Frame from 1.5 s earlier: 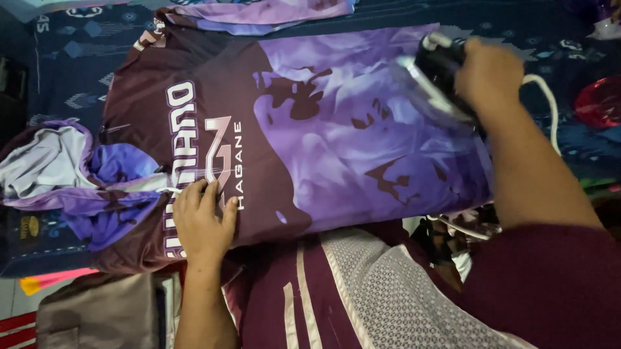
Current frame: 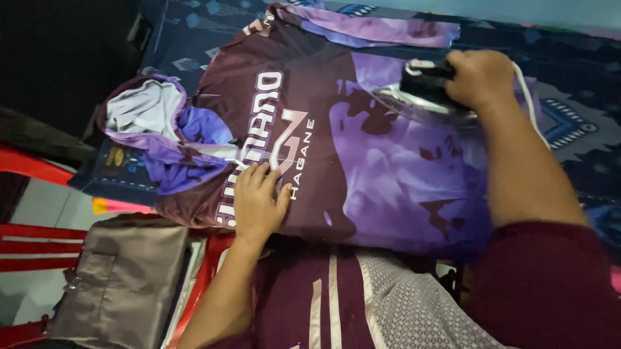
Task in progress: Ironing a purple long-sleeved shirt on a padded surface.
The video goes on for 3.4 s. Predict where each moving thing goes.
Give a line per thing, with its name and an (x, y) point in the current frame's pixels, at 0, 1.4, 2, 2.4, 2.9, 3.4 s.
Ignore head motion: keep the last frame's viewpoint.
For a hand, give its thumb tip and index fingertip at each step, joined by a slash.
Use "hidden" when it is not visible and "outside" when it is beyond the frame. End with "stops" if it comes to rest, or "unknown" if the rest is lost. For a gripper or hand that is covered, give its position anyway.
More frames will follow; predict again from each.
black and silver iron with white cord: (432, 92) (489, 90) (493, 85) (496, 85) (495, 84) (499, 94)
left hand: (288, 185)/(279, 171) (290, 188)/(279, 174) (437, 126)/(422, 97) (442, 127)/(427, 93) (440, 128)/(426, 94) (397, 105)/(382, 78)
right hand: (452, 81)/(457, 68) (515, 78)/(522, 68) (523, 78)/(528, 68) (523, 74)/(530, 70) (523, 74)/(528, 67) (527, 83)/(528, 67)

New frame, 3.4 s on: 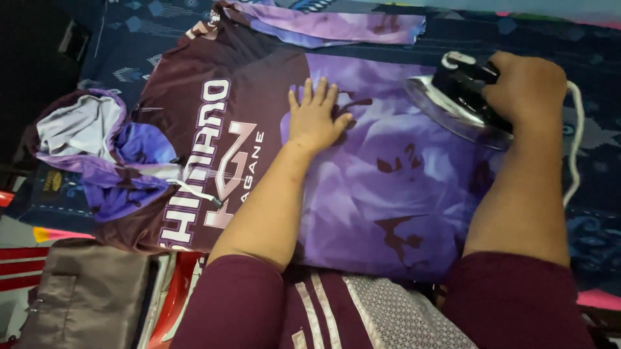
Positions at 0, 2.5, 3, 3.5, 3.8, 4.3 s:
left hand: (352, 116)/(337, 86) (357, 110)/(342, 83) (246, 105)/(230, 82) (204, 105)/(184, 86) (203, 105)/(183, 85) (193, 102)/(170, 88)

